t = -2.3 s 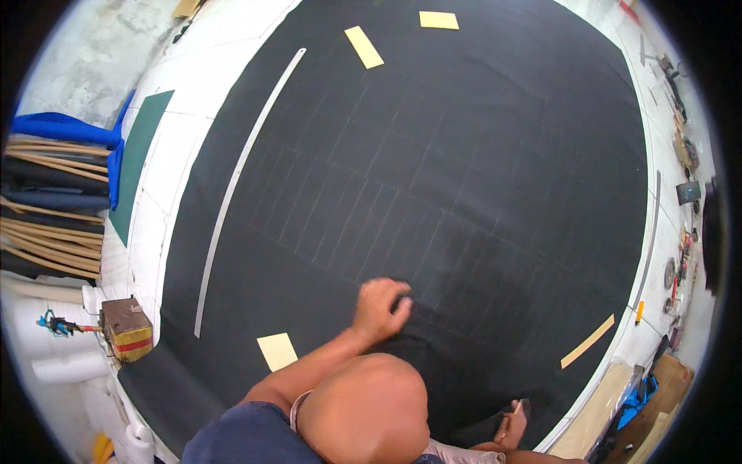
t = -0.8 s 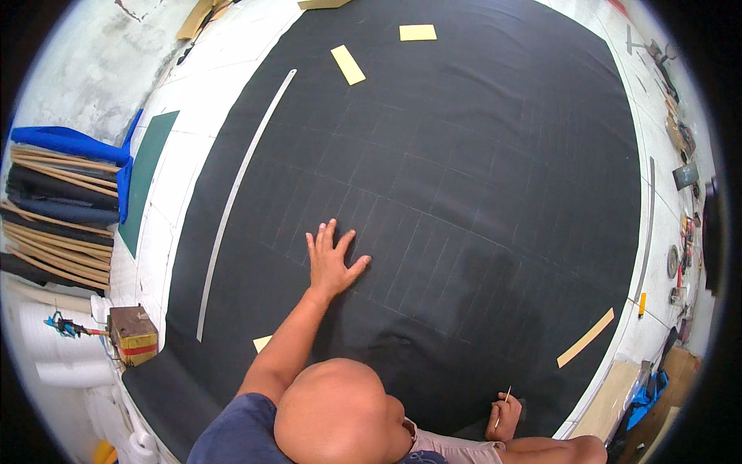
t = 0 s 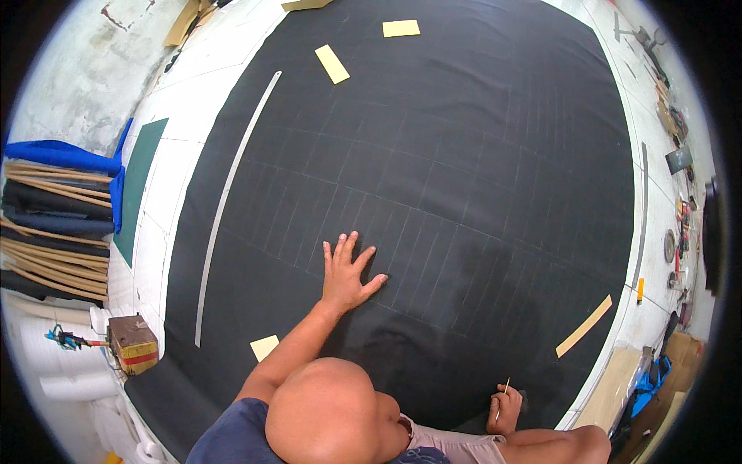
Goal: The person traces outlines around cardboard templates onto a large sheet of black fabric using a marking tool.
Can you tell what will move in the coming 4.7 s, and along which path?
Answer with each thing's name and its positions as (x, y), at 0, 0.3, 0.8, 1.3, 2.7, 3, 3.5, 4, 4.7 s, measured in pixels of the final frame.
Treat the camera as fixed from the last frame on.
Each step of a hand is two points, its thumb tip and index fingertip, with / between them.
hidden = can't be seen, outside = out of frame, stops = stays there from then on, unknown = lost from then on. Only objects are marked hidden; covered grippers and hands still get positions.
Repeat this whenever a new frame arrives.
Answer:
left hand: (382, 277)/(370, 249) (392, 284)/(382, 255) (404, 294)/(396, 264) (416, 306)/(413, 274) (430, 317)/(435, 287) (431, 318)/(436, 288) (444, 326)/(450, 293) (454, 330)/(461, 300) (467, 334)/(478, 305)

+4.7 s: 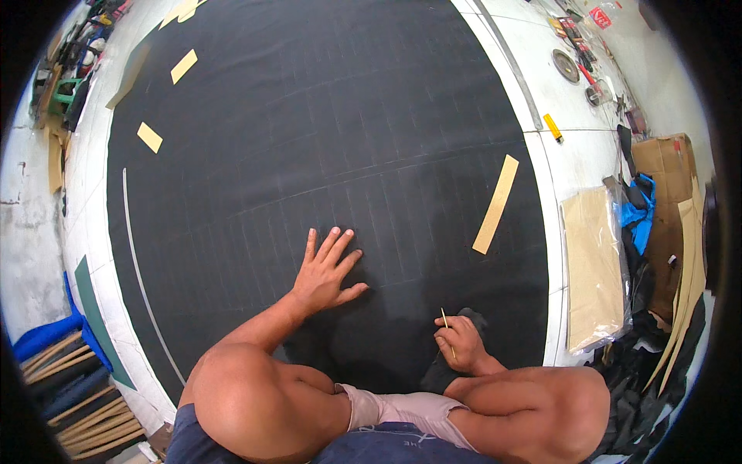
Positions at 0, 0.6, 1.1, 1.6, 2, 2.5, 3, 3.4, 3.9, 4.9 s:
thin yellow marking pen: (448, 331) (446, 333) (444, 336) (442, 337) (440, 338) (437, 335) (437, 338) (436, 335) (443, 330) (447, 303)
left hand: (364, 287)/(359, 254) (376, 282)/(382, 246) (387, 276)/(402, 238) (398, 267)/(417, 231) (410, 260)/(431, 224) (428, 248)/(447, 216) (443, 243)/(458, 209) (423, 225)/(432, 195) (164, 338)/(186, 330) (151, 379)/(183, 352)
right hand: (438, 341)/(439, 336) (436, 343)/(437, 339) (433, 345)/(436, 340) (433, 347)/(434, 341) (431, 348)/(432, 342) (429, 349)/(430, 341) (428, 350)/(429, 343) (428, 346)/(429, 338) (435, 339)/(435, 333) (436, 308)/(437, 305)

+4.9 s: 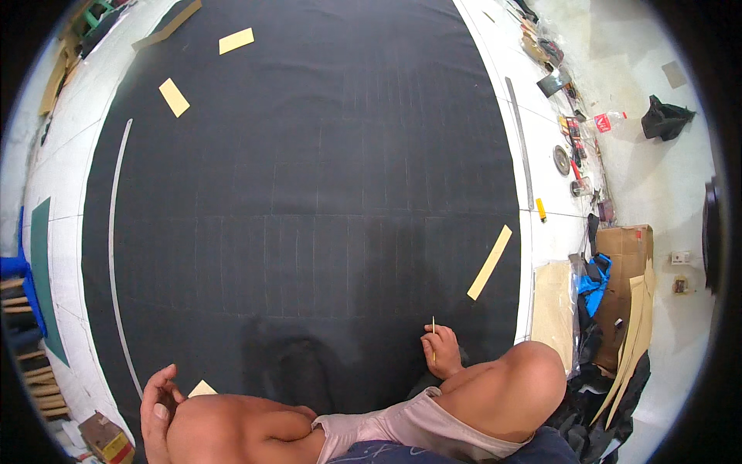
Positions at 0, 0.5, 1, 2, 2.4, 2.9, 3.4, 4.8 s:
thin yellow marking pen: (434, 339) (439, 335) (443, 330) (444, 328) (445, 328) (443, 330) (450, 323) (410, 276)
six-sided tapered cardboard template: (202, 390) (202, 390) (202, 390) (202, 390) (202, 390) (202, 390) (202, 390) (220, 313)
left hand: (204, 392)/(234, 357) (177, 409)/(187, 372) (185, 409)/(195, 374) (191, 402)/(204, 367) (194, 404)/(205, 367) (194, 407)/(208, 367) (203, 368)/(209, 356) (210, 320)/(217, 290)
right hand: (423, 342)/(424, 339) (431, 340)/(430, 337) (435, 336)/(434, 332) (436, 336)/(435, 333) (435, 336)/(434, 334) (435, 337)/(433, 334) (446, 325)/(444, 321) (398, 284)/(400, 275)

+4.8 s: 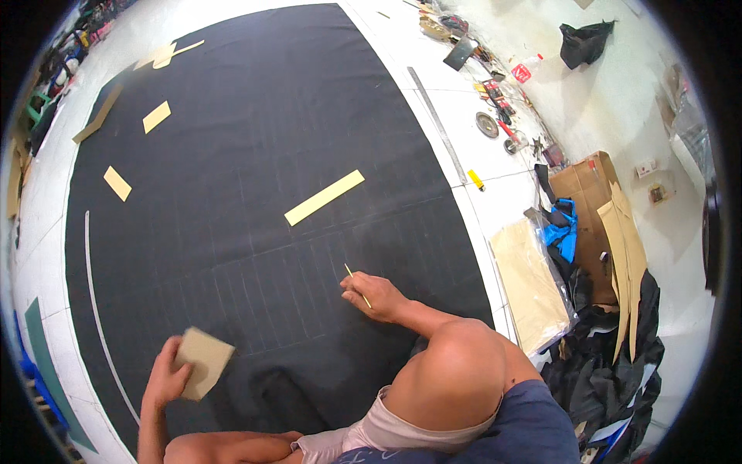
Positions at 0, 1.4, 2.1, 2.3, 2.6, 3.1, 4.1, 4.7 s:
thin yellow marking pen: (357, 285) (423, 339) (425, 334) (426, 335) (427, 336) (428, 335) (428, 336) (433, 333)
six-sided tapered cardboard template: (202, 362) (397, 332) stops
left hand: (193, 368)/(193, 343) (261, 299)/(258, 263) (255, 292)/(249, 260) (255, 290)/(251, 260) (254, 290)/(250, 260) (251, 288)/(247, 260) (237, 286)/(234, 257) (168, 277)/(157, 261)
right hand: (347, 296)/(348, 287) (409, 343)/(414, 323) (411, 341)/(417, 322) (413, 341)/(418, 321) (412, 341)/(418, 322) (414, 341)/(419, 321) (414, 341)/(419, 321) (421, 339)/(424, 319)

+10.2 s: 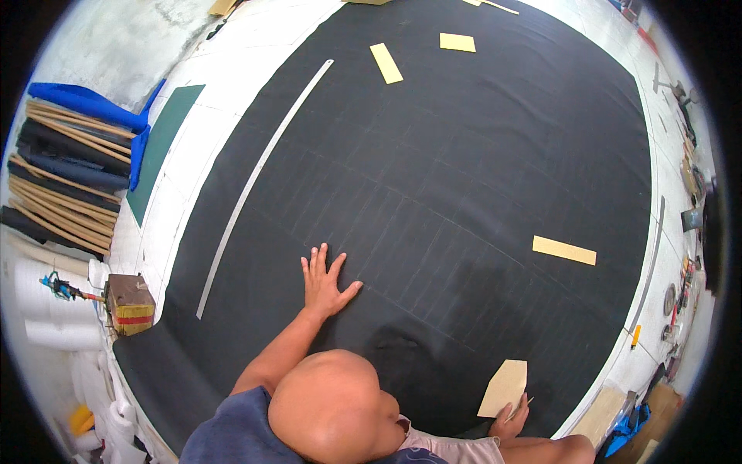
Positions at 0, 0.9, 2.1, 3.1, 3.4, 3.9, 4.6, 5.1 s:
thin yellow marking pen: (523, 407) (522, 408) (517, 409) (515, 411) (512, 411) stops
left hand: (359, 285)/(344, 255) (380, 303)/(370, 273) (402, 328)/(404, 299) unknown
right hand: (510, 406)/(526, 395) (510, 406)/(525, 395) (506, 405)/(523, 394) (503, 407)/(520, 396) (501, 406)/(519, 395) (499, 407)/(517, 396) stops

